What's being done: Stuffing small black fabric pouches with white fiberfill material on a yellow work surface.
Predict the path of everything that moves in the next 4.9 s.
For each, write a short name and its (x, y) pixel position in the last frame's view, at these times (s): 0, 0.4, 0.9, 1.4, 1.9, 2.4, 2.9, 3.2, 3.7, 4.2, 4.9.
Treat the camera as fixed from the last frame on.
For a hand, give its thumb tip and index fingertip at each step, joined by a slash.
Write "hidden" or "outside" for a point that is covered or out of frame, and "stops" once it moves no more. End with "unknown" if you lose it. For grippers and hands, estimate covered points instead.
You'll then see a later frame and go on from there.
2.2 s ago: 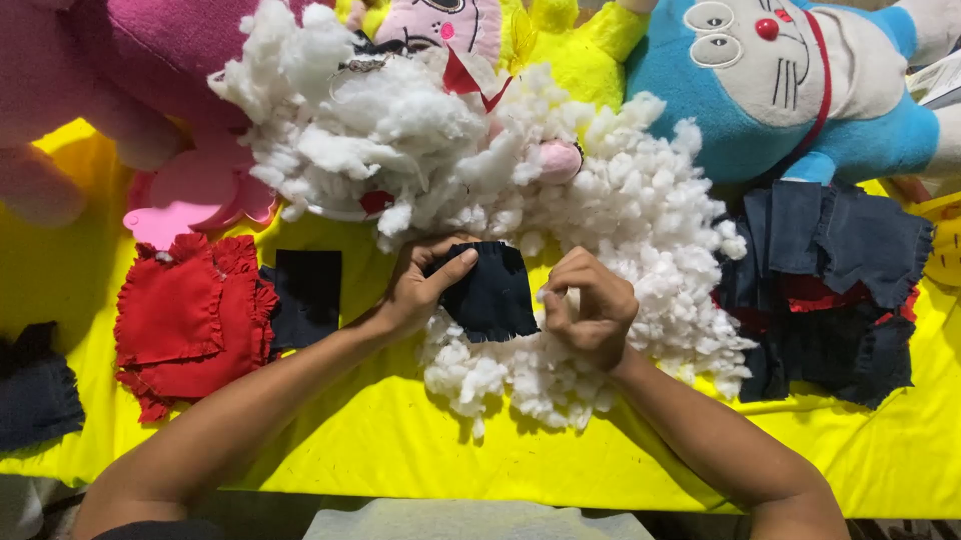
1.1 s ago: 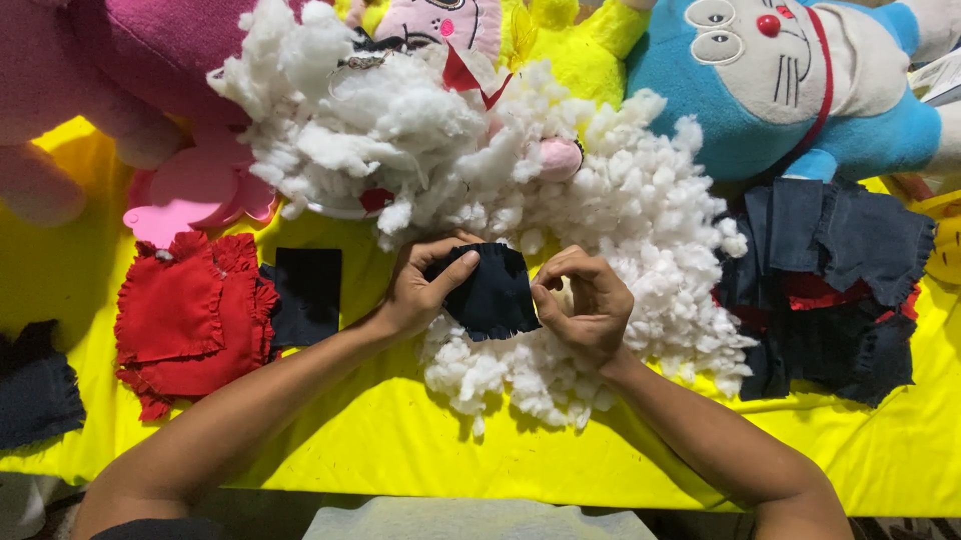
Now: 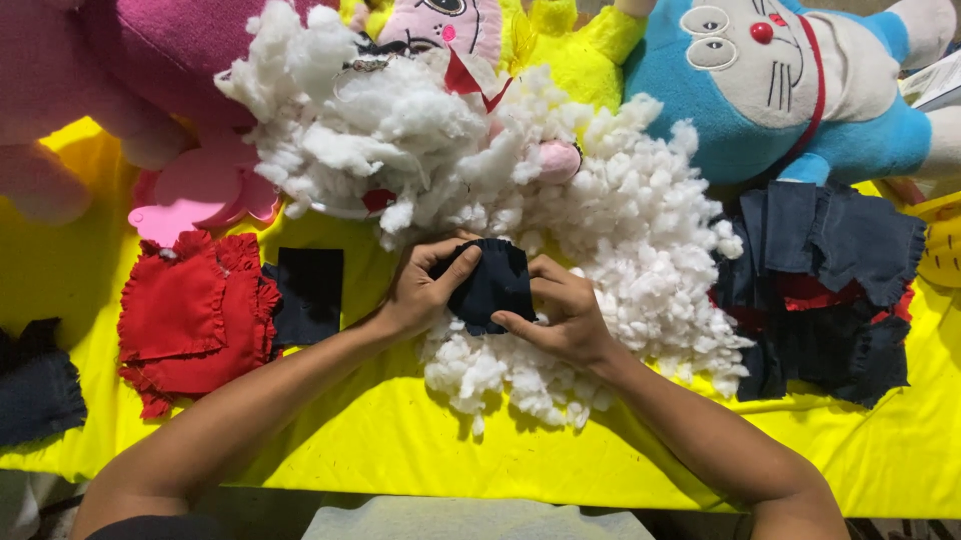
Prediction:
small black fabric pouch: (490, 285) (496, 288) (497, 293) (501, 306) (502, 298) (516, 282) stops
left hand: (484, 238)/(498, 260) (487, 248)/(502, 265) (487, 267)/(497, 279) (499, 278)/(515, 267) (493, 269)/(509, 255) (497, 272)/(503, 266) (500, 288)/(499, 282) (501, 272)/(505, 286) (488, 268)/(500, 281) (487, 268)/(502, 274) (498, 272)/(507, 263)
right hand: (494, 307)/(503, 300) (510, 299)/(503, 299) (518, 296)/(504, 299) (499, 325)/(485, 312) (503, 321)/(495, 312) (512, 294)/(521, 298) (518, 290)/(518, 289) (515, 304)/(514, 292) (515, 308)/(513, 286) (505, 312)/(506, 298) (503, 306)/(507, 290)

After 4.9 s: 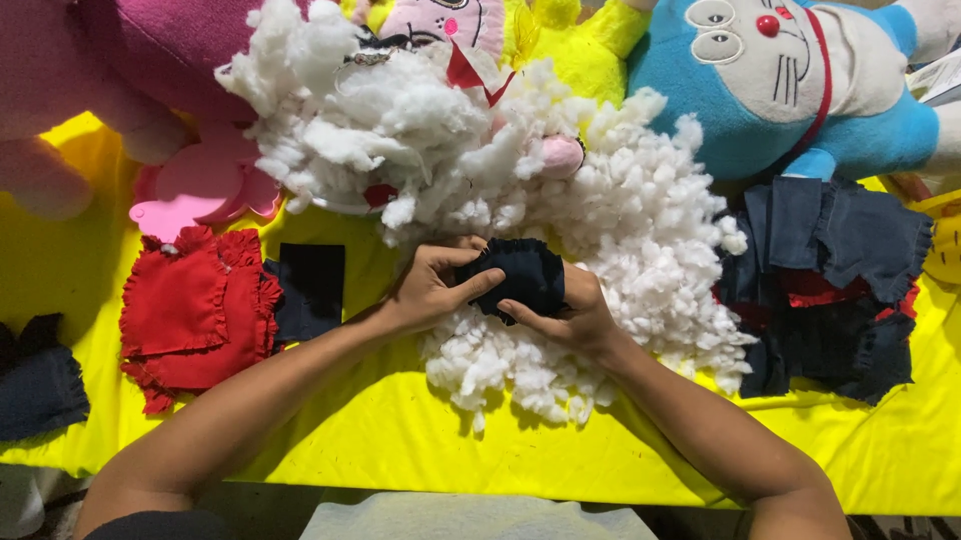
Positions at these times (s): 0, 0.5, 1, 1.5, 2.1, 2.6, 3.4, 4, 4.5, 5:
small black fabric pouch: (518, 279) (507, 296) (509, 296) (503, 278) stops
left hand: (500, 269)/(509, 260) (493, 272)/(487, 284) (499, 278)/(494, 286) (487, 260)/(497, 260) (480, 255)/(493, 246) (487, 257)/(494, 257) (493, 257)/(497, 259) (495, 259)/(501, 261) stops
right hand: (505, 303)/(509, 287) (543, 266)/(535, 235) (524, 282)/(524, 283) (570, 279)/(580, 289) (571, 277)/(557, 243) (559, 289)/(550, 265) (531, 284)/(559, 226) (516, 285)/(527, 276) (512, 294)/(512, 275) (519, 310)/(521, 298)

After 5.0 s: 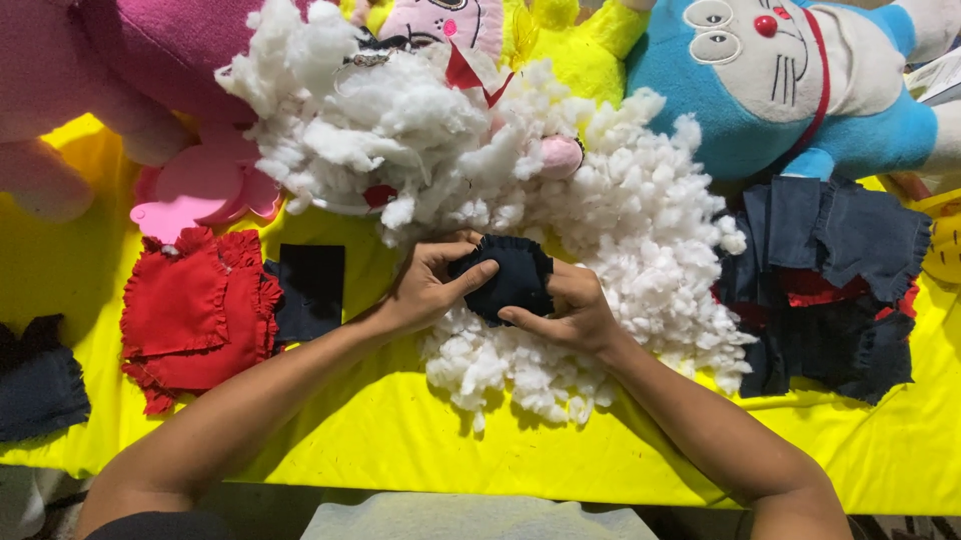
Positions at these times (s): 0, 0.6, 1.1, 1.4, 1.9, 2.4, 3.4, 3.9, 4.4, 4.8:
small black fabric pouch: (506, 278) (507, 276) (498, 291) (500, 293) (499, 296) (502, 296) (501, 299) (499, 292) (506, 306) (506, 309)
left hand: (494, 262)/(497, 268) (497, 260)/(498, 268) (503, 273)/(509, 279) (500, 271)/(511, 282) (498, 272)/(510, 285) (499, 276)/(513, 281) (498, 270)/(518, 270) (488, 256)/(500, 278) (504, 274)/(519, 281) (501, 278)/(511, 294)
right hand: (519, 311)/(521, 298) (518, 295)/(513, 273) (518, 305)/(512, 304) (515, 307)/(512, 306) (513, 313)/(507, 308) (506, 318)/(508, 310) (497, 333)/(508, 324) (512, 292)/(518, 269) (518, 278)/(526, 275) (523, 283)/(514, 270)

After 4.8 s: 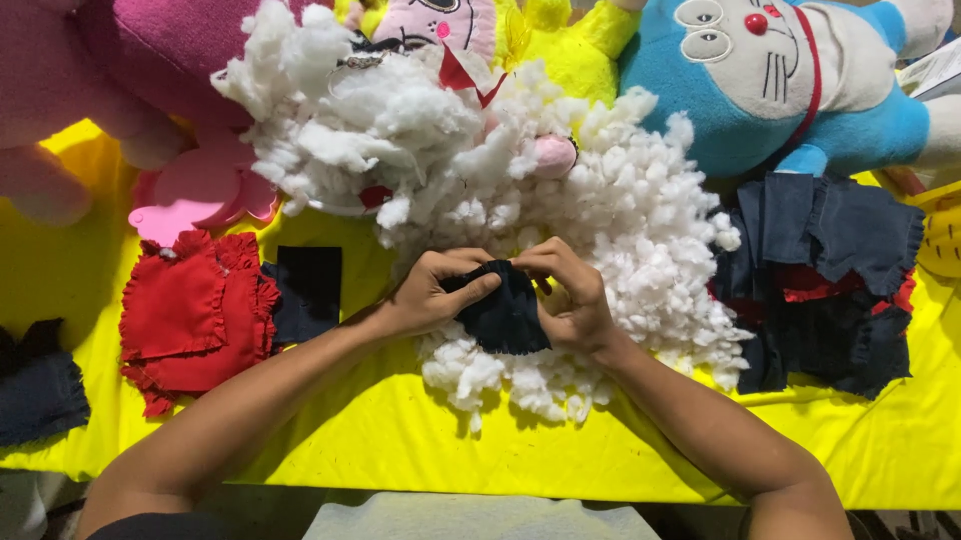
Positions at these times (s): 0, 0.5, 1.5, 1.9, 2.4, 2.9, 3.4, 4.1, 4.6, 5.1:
small black fabric pouch: (502, 306) (499, 298) (495, 292) (494, 286) (492, 278) (480, 281) stops
small white fiberfill tuft: hidden hidden (528, 258) (562, 251) (534, 272) (516, 282) (519, 280) (521, 269) (519, 276) (517, 282)
left hand: (496, 275)/(507, 292) (494, 261)/(502, 285) (493, 253)/(496, 283) (486, 248)/(491, 277) (474, 244)/(484, 273) (494, 263)/(495, 266) (495, 263)/(500, 257) (498, 266)/(492, 277) (499, 274)/(488, 278) (468, 249)/(467, 279)
right hand: (518, 280)/(509, 268) (520, 272)/(516, 268) (531, 259)/(529, 253) (572, 258)/(564, 252) (539, 272)/(536, 265) (518, 283)/(517, 278) (516, 283)/(520, 282) (517, 271)/(521, 267) (516, 276)/(520, 275) (518, 282)/(520, 284)

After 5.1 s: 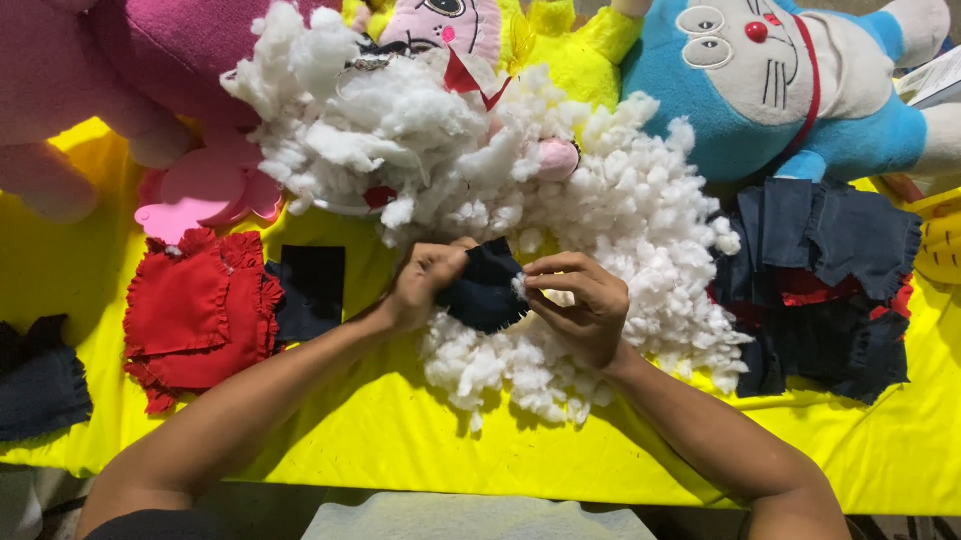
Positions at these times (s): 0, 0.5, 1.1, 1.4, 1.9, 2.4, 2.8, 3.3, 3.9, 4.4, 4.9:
small black fabric pouch: (483, 288) (485, 304) (484, 312) (485, 305) (485, 303) (484, 307) (484, 302) (494, 292) (502, 293) (499, 290) (508, 285)
small white fiberfill tuft: (520, 283) (518, 292) (515, 299) (520, 292) (528, 281) (520, 288) (516, 277) (543, 279) hidden hidden hidden
left hand: (471, 250)/(469, 280) (495, 310)/(505, 274) (507, 299)/(503, 296) (499, 300)/(505, 279) (499, 294)/(499, 277) (500, 290)/(500, 283) (497, 279)/(502, 274) (495, 272)/(501, 271) (496, 279)/(496, 258) (490, 270)/(491, 252) (486, 284)/(489, 300)
right hand: (521, 283)/(522, 285) (519, 288)/(522, 293) (513, 299)/(515, 300) (518, 284)/(520, 291) (523, 280)/(522, 269) (514, 285)/(517, 282) (514, 278)/(511, 273) (532, 274)/(532, 273) (552, 277)/(541, 252) (561, 265)/(550, 257) (529, 298)/(544, 280)

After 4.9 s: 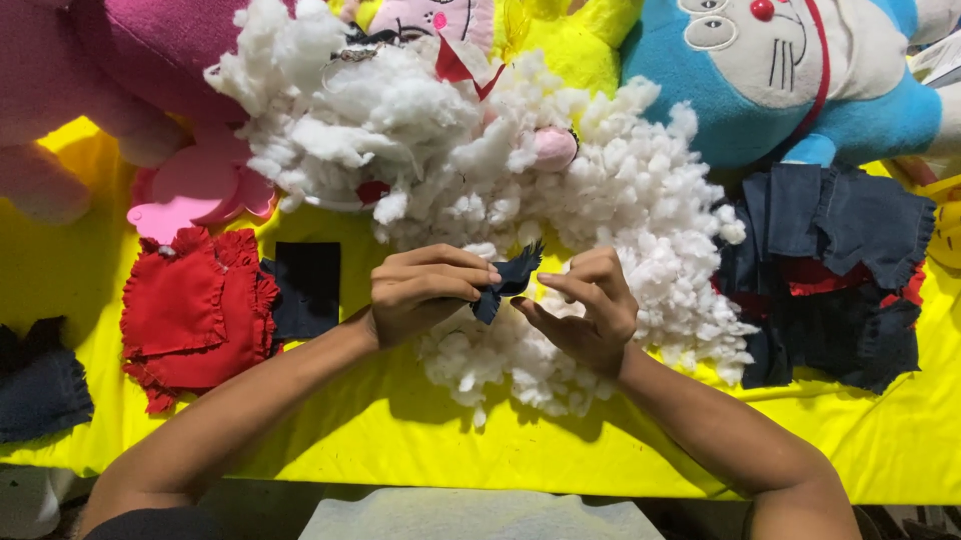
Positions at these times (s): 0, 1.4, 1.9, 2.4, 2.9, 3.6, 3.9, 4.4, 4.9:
small black fabric pouch: (503, 280) (494, 288) (489, 293) (487, 304) (485, 304) (489, 296) (491, 291) (486, 284) (499, 339)
left hand: (481, 280)/(484, 296) (484, 292)/(501, 285) (483, 315)/(502, 292) (488, 328)/(507, 301) (486, 304)/(500, 294) (481, 285)/(494, 279) (482, 274)/(493, 275) (473, 259)/(476, 278) (488, 351)/(491, 336)
right hand: (526, 292)/(541, 273) (521, 284)/(520, 285) (513, 295)/(537, 267) (506, 293)/(501, 260) (498, 315)/(499, 276) (501, 314)/(514, 262) (494, 309)/(509, 248) (508, 309)/(529, 254) (532, 274)/(523, 265)

